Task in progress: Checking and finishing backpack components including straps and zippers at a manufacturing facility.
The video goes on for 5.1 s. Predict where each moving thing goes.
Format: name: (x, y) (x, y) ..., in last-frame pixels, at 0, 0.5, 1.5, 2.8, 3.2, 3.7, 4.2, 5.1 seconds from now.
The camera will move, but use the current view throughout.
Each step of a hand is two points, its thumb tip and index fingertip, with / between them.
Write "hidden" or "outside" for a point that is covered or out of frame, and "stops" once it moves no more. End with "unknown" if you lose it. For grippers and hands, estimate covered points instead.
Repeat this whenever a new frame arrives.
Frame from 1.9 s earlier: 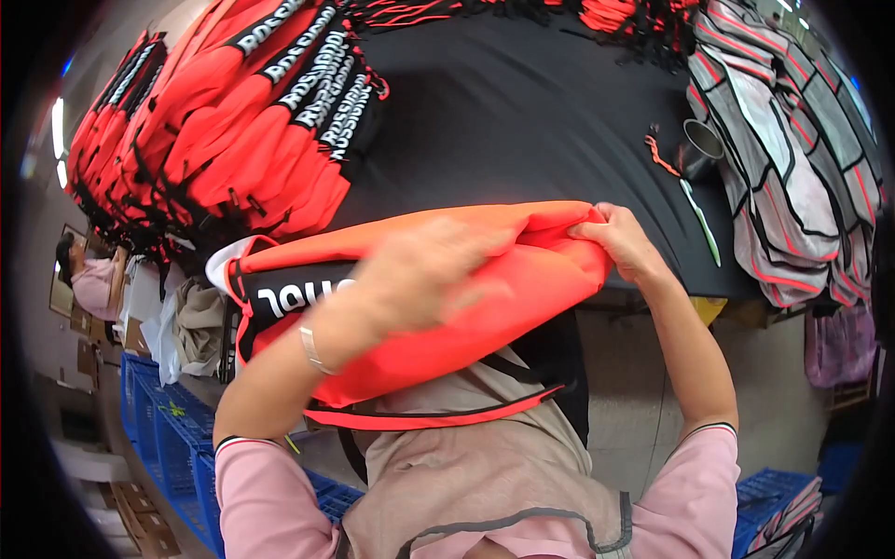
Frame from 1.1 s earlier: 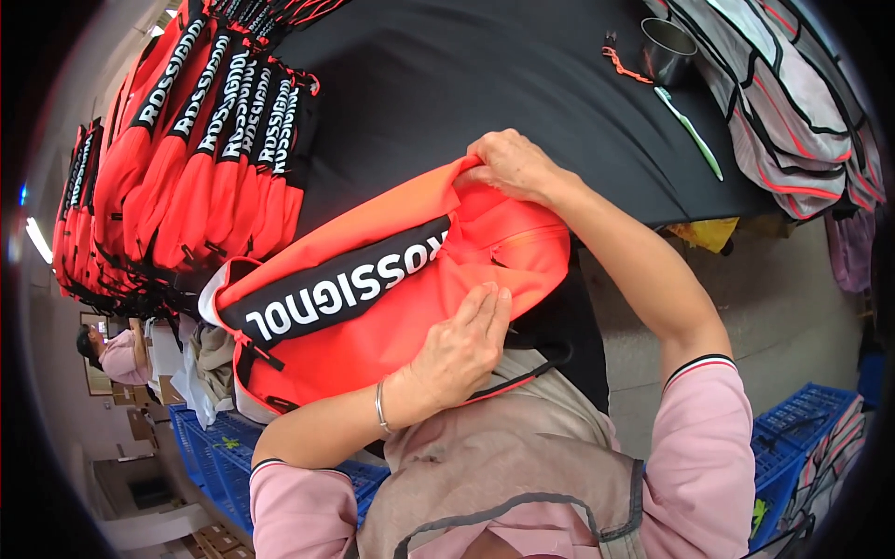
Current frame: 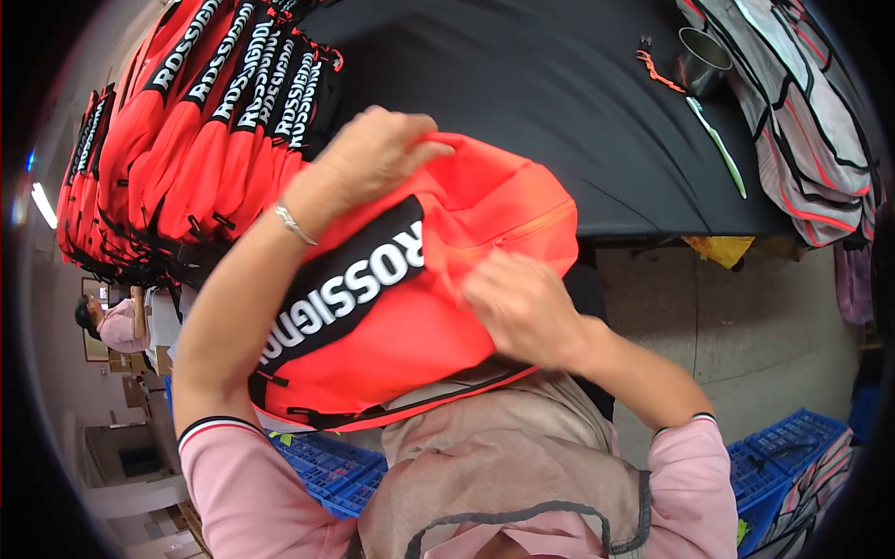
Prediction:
neon red Rossignol backpack: (406, 286) (436, 308) (435, 308) (400, 301) (373, 274) (370, 291) (377, 324) (385, 361)
left hand: (439, 147)/(418, 146) (503, 231)/(509, 215) (456, 346)/(441, 333) (437, 193)/(395, 174) (346, 113)/(316, 142) (267, 151)/(260, 185) (219, 208)/(223, 232) (454, 310)/(493, 259)
right hand: (478, 315)/(474, 299) (546, 342)/(556, 320) (493, 222)/(513, 210) (469, 334)/(498, 322) (515, 337)/(542, 331) (559, 392)/(590, 398) (502, 345)/(518, 329) (478, 252)/(491, 249)

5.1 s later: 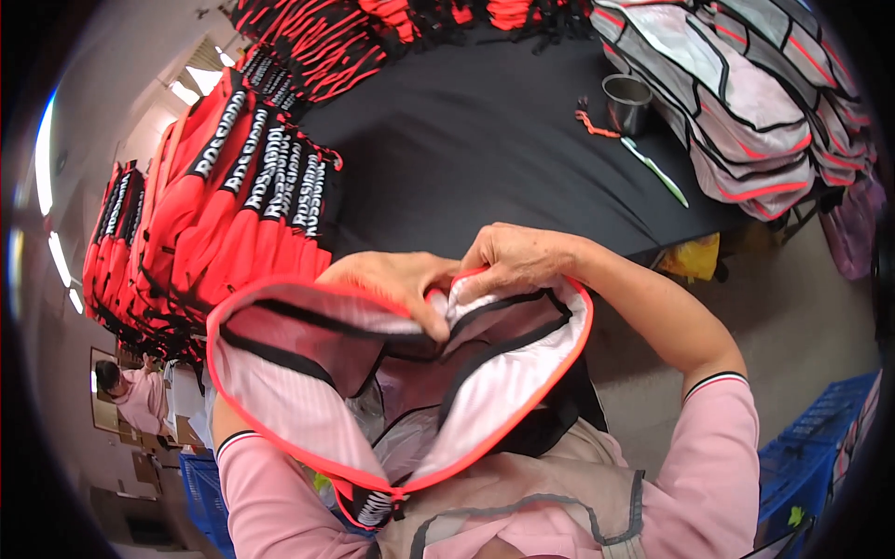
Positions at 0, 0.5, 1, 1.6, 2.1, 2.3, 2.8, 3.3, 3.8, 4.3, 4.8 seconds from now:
neon red Rossignol backpack: (399, 384) (428, 394) (445, 369) (439, 381) (441, 392) (437, 390) (432, 384) (408, 335) (431, 328) (400, 339) (415, 363)
left hand: (448, 336)/(477, 301) (503, 348)/(498, 332) (466, 267)/(467, 257) (459, 319)/(465, 314) (453, 316)/(451, 307) (443, 301)/(445, 301) (455, 282)/(452, 283) (476, 521)/(512, 409) (489, 447)/(473, 328) (410, 328)/(416, 283) (424, 356)/(450, 346)
right hand: (460, 290)/(473, 292) (540, 345)/(535, 322) (520, 274)/(525, 261) (512, 291)/(519, 294) (452, 274)/(482, 288) (449, 254)/(480, 259) (451, 226)/(473, 236) (487, 229)/(492, 231) (553, 302)/(536, 264) (465, 299)/(471, 288) (426, 300)/(467, 317)

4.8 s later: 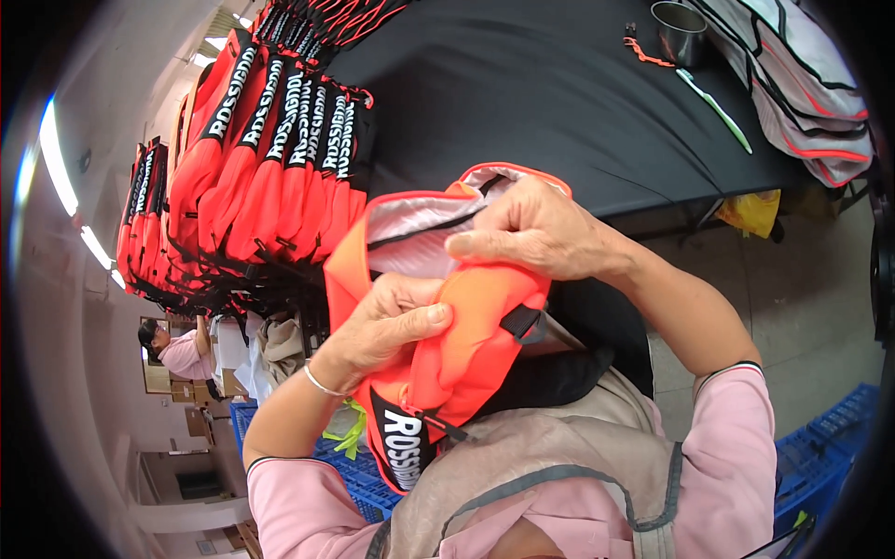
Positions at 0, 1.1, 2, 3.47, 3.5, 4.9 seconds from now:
neon red Rossignol backpack: (441, 321) (481, 320) (494, 313) (480, 326) (486, 322) (482, 348)
left hand: (449, 314)/(482, 301) (539, 306)/(555, 305) (523, 316)/(502, 247) (499, 174)/(500, 211) (494, 170)/(497, 206) (494, 333)/(483, 347)
right hand: (453, 250)/(502, 268) (580, 301)/(582, 372) (643, 301)/(657, 327) (577, 293)/(519, 292) (574, 290)/(519, 291) (556, 324)/(552, 320)

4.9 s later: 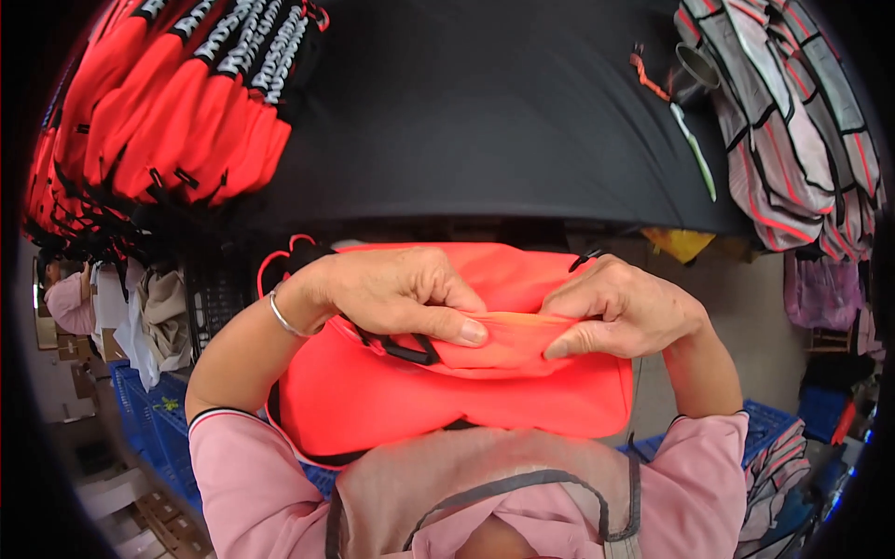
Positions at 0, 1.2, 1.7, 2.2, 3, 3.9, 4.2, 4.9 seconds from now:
neon red Rossignol backpack: (454, 356) (458, 277) (480, 254) (433, 243) (435, 240) (469, 252) (474, 241) (413, 267)
left hand: (475, 341)/(451, 352) (334, 76)/(355, 92) (432, 95)/(428, 65) (431, 108)/(425, 100) (426, 107)/(422, 102) (511, 132)/(518, 139) (505, 131)/(516, 146) (233, 181)/(243, 173)
right hand: (549, 339)/(540, 332) (585, 247)/(568, 246) (612, 229)/(576, 215) (599, 216)/(553, 192) (583, 218)/(539, 188) (581, 231)/(554, 199) (572, 227)/(538, 196) (638, 203)/(614, 198)

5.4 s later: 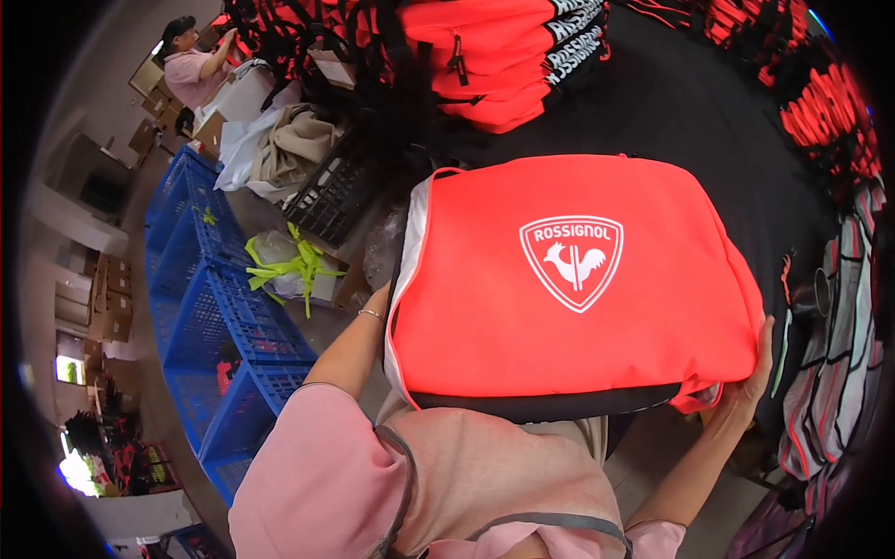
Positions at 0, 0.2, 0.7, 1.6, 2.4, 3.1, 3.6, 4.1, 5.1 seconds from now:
neon red Rossignol backpack: (566, 286) (586, 286) (617, 246) (661, 267) (765, 249) (784, 234) (762, 242) (709, 239) (734, 263)
left hand: (421, 257)/(439, 265) (424, 256)/(440, 258) (480, 264)/(488, 250) (595, 388)/(605, 358) (714, 293)/(717, 299) (715, 238)/(727, 238) (623, 235)/(619, 187) (600, 364)/(607, 318) (635, 308)/(678, 294)
right hand: (768, 321)/(752, 301) (791, 290)/(788, 243) (812, 213)/(822, 189) (627, 433)/(645, 400) (749, 346)/(765, 336) (800, 269)/(811, 264) (850, 296)/(851, 320) (804, 285)/(811, 277) (671, 337)/(687, 312)

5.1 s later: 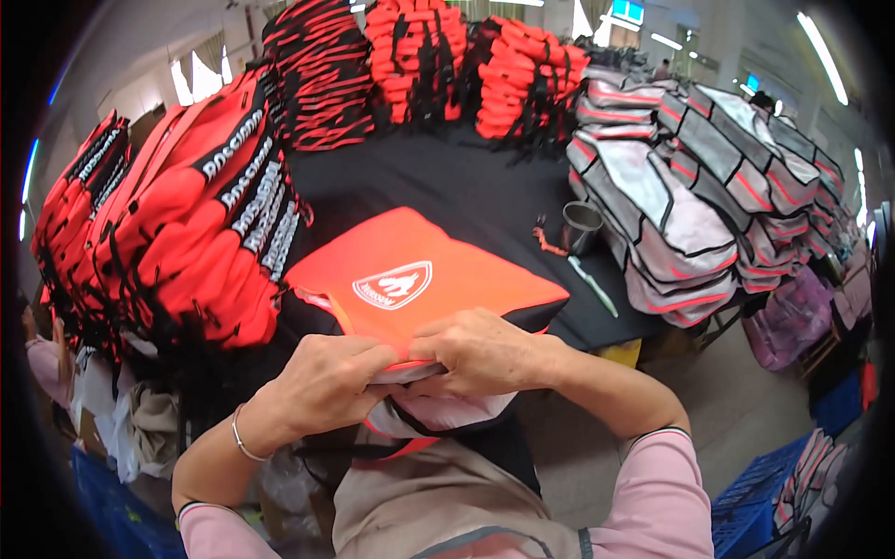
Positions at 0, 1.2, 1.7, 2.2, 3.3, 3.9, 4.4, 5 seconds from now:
neon red Rossignol backpack: (427, 307) (406, 296) (408, 302) (403, 282) (414, 361) (412, 361) (401, 337) (394, 353)
left hand: (384, 397)/(399, 366) (378, 275)/(375, 281) (389, 255)/(385, 213) (281, 200)/(260, 170) (333, 280)/(328, 251) (360, 303)/(361, 293) (437, 249)/(445, 213) (412, 432)/(410, 421)
right hand: (427, 390)/(424, 367) (450, 255)/(453, 244) (468, 237)/(472, 230) (539, 243)/(539, 204) (491, 247)/(494, 238) (478, 244)/(485, 235) (476, 257)/(466, 223) (451, 412)/(440, 398)

